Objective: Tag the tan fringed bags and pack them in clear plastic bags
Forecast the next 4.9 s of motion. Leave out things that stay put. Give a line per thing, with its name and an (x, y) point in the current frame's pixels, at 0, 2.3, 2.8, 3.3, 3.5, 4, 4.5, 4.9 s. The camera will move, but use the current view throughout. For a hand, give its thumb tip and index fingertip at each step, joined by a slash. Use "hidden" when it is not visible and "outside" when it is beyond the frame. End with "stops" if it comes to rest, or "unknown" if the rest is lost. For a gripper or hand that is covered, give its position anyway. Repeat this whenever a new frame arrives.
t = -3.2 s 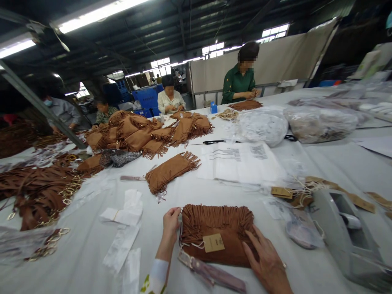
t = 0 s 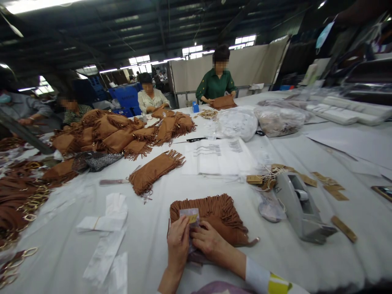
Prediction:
small translucent packet: (190, 222) (192, 208) stops
clear printed plastic bag: (217, 157) (217, 157) (217, 157) (217, 157) (218, 154) (216, 155) (212, 155) (204, 167)

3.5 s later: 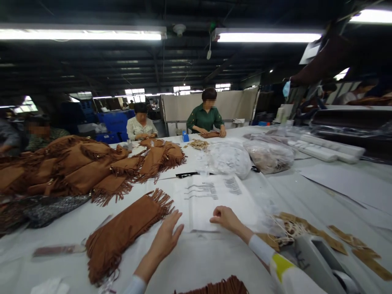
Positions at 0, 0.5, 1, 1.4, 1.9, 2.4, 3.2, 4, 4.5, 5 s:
tan fringed bag: (217, 287) (217, 287) (217, 287) (217, 287) (217, 287) (217, 287) (217, 287) outside outside outside
clear printed plastic bag: (211, 200) (209, 201) (205, 202) (196, 227) (195, 209) (185, 245) (188, 276) outside outside outside
left hand: (182, 227)/(182, 214) (197, 215)/(193, 208) (175, 210)/(181, 210) (162, 207)/(160, 205) (165, 239)/(157, 241) outside outside outside outside outside
right hand: (213, 221)/(215, 219) (210, 201)/(213, 208) (233, 204)/(232, 207) (235, 210)/(238, 207) (231, 217)/(235, 220) (231, 275)/(240, 284) outside outside outside outside

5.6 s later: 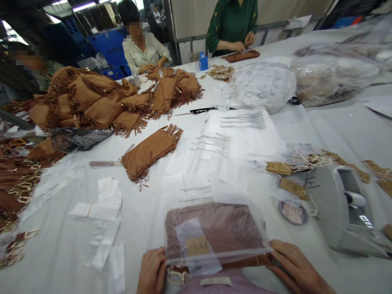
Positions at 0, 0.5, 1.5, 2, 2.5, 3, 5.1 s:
tan fringed bag: (214, 235) (213, 245) (212, 251) (212, 253) (215, 244) (213, 190) hidden
small translucent packet: (197, 247) (197, 247) (192, 250) (191, 256) (193, 249) (198, 187) hidden
clear printed plastic bag: (211, 222) (207, 229) (212, 240) (211, 243) (214, 241) (213, 211) (211, 204)
left hand: (167, 261)/(168, 263) (165, 288)/(167, 273) (164, 275)/(167, 278) unknown
right hand: (274, 261)/(267, 252) (274, 266)/(266, 255) (270, 283)/(277, 289) (281, 291)/(281, 284) (269, 258)/(265, 255) (266, 260)/(264, 247) unknown

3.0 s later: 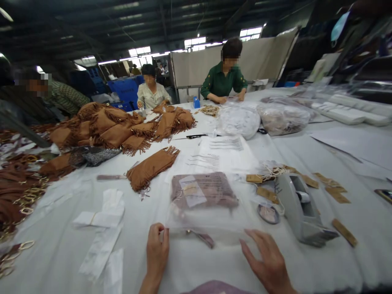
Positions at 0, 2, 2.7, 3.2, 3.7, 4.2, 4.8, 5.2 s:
tan fringed bag: (203, 191) hidden (195, 208) (195, 205) (197, 206) (202, 211) (205, 214) (205, 214)
wrist strap in plastic sleeve: (201, 238) hidden hidden (175, 227) (193, 234) stops
small translucent packet: (192, 191) hidden hidden (181, 205) (193, 210) stops
clear printed plastic bag: (204, 208) (203, 204) (199, 229) (196, 227) (199, 225) (204, 230) (206, 233) (207, 232)
left hand: (167, 229)/(166, 228) (193, 221)/(194, 230) (156, 260)/(169, 248) unknown

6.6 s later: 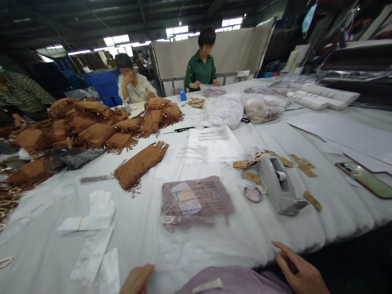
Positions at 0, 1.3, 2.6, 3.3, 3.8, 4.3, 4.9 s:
tan fringed bag: (196, 199) (190, 208) (193, 216) (195, 217) (196, 217) (193, 217) (189, 219)
small translucent packet: (186, 198) (178, 207) (181, 215) (186, 216) (188, 217) (185, 218) (178, 217)
clear printed plastic bag: (199, 222) (194, 221) (193, 228) (194, 224) (194, 223) (192, 224) (192, 230)
piece of clear tape: hidden hidden hidden hidden (314, 212) (303, 226) (219, 212)
left hand: (143, 275)/(153, 260) (151, 229)/(153, 239) (216, 248)/(223, 231) (220, 248)/(224, 229) (224, 249)/(224, 229) (220, 248)/(224, 229) (221, 251)/(222, 228)
right hand: (274, 256)/(268, 240) (235, 210)/(233, 214) (234, 214)/(237, 221) (306, 194)/(301, 198) (318, 211)/(313, 214) (306, 224)/(305, 231) (215, 216)/(214, 210)

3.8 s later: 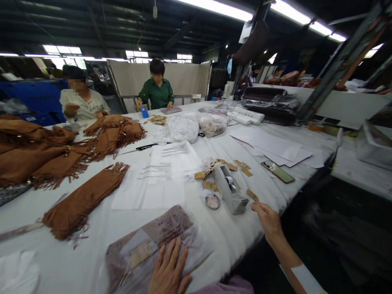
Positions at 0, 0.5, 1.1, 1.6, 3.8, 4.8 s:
tan fringed bag: (150, 247) (149, 247) (152, 246) (152, 245) hidden (158, 240)
clear printed plastic bag: (156, 252) (155, 254) (154, 262) (155, 259) hidden (154, 256)
piece of clear tape: (251, 205) (246, 219) (180, 230) hidden hidden hidden
piece of clear tape: hidden hidden hidden hidden (240, 213) (109, 275)
right hand: (252, 204)/(250, 207) (247, 217)/(248, 223) (176, 236)/(176, 230) unknown

